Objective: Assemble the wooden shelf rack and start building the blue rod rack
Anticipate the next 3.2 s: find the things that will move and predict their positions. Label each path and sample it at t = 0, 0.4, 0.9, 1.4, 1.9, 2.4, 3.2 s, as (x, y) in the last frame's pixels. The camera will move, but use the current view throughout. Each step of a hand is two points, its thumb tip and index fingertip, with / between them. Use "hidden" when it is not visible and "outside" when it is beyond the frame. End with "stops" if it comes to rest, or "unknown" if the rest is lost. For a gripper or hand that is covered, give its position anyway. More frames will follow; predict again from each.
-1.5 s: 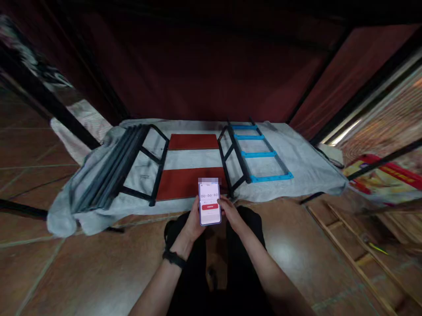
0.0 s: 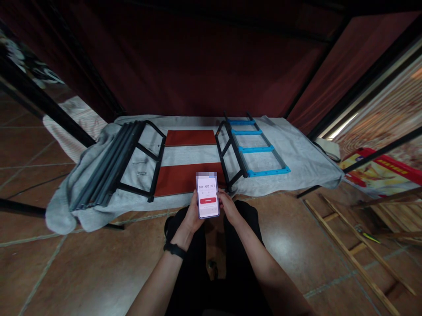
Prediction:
smartphone: (208, 195) (207, 195) (208, 195) (208, 195) (209, 195) (211, 197) (226, 203)
left hand: (198, 191)/(212, 190) (198, 191)/(211, 190) (198, 191)/(211, 189) (197, 192)/(210, 190) (198, 192)/(209, 189) (200, 192)/(211, 190) (186, 199)/(182, 206)
right hand: (217, 194)/(212, 190) (217, 190)/(211, 191) (218, 190)/(211, 188) (217, 191)/(211, 188) (219, 191)/(212, 189) (221, 192)/(214, 191) (237, 200)/(230, 198)

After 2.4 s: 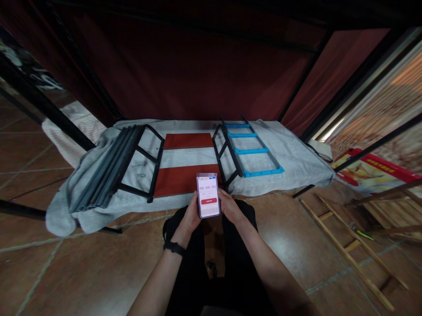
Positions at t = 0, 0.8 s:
smartphone: (208, 196) (223, 201)
left hand: (198, 192)/(208, 189) (185, 198)/(181, 205)
right hand: (218, 190)/(212, 191) (234, 197)/(227, 196)

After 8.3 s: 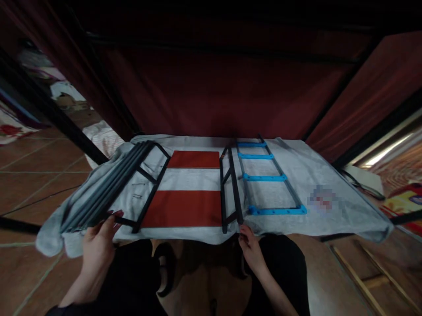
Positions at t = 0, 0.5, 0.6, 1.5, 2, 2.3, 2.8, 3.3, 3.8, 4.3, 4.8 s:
red-brown wooden shelf board: (184, 209) (184, 209) (184, 209) (184, 209) (184, 209) (193, 210) (193, 211) (193, 211) (189, 209) (184, 215) (179, 218)
left hand: (118, 213)/(114, 213) (122, 217)/(123, 212) (124, 217)/(125, 212) (137, 224)/(141, 220) stops
right hand: (241, 237)/(239, 226) (222, 251)/(221, 244) (214, 252)/(211, 246) (172, 222)/(164, 216) (169, 202)/(166, 195) (171, 194)/(172, 195) (168, 194)/(170, 194) (159, 195)/(163, 196) (153, 193)/(153, 193) (138, 208)/(138, 206) (135, 217)/(133, 205)

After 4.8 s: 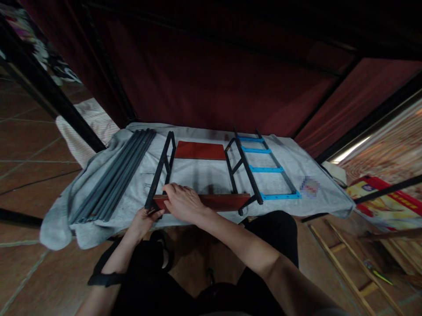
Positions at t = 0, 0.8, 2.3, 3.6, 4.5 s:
black metal side frame: (166, 164) (163, 173) (163, 173) (162, 171) (155, 174)
left hand: (169, 210)/(166, 206) (157, 215)/(161, 206) (158, 210)/(158, 214) (155, 215)/(162, 211) (148, 190)/(151, 190)
right hand: (169, 201)/(164, 190) (161, 207)/(148, 201) (167, 200)/(150, 194) (162, 204)/(147, 199) (163, 204)/(149, 199)

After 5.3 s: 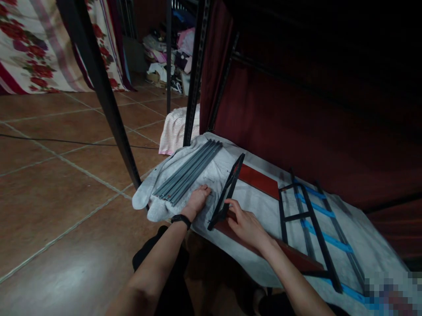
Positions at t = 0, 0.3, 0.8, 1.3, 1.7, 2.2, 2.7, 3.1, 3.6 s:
red-brown wooden shelf board: (270, 245) (267, 242) (263, 245) (267, 248) (268, 247) (271, 249) (277, 251) (279, 254) (282, 257)
left hand: (205, 196)/(212, 196) (206, 193)/(211, 194) (212, 206)/(217, 210) (217, 207)/(221, 208) (220, 209)/(224, 208) (221, 210)/(222, 207) (226, 209)/(219, 202) (226, 209)/(222, 205) (228, 207)/(220, 205)
right hand: (232, 220)/(225, 203) (232, 220)/(225, 203) (231, 220)/(226, 207) (228, 218)/(225, 211) (229, 218)/(225, 215) stops

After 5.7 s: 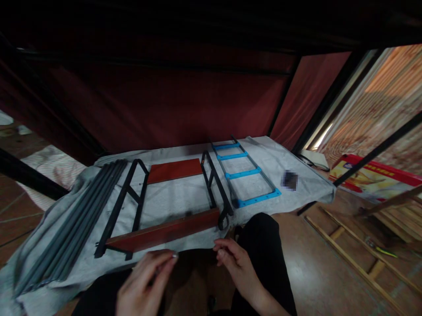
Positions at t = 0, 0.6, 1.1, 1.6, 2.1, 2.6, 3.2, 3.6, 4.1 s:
left hand: (166, 265)/(165, 260) (213, 217)/(215, 203) (218, 217)/(224, 202) (226, 217)/(223, 202) (224, 219)/(220, 198) stops
right hand: (221, 252)/(214, 245) (255, 211)/(251, 212) (238, 207)/(235, 210) (236, 203)/(233, 207) (228, 206)/(225, 210) (230, 203)/(227, 205) (226, 205)/(227, 215) (224, 207)/(226, 214) (228, 202)/(226, 214)

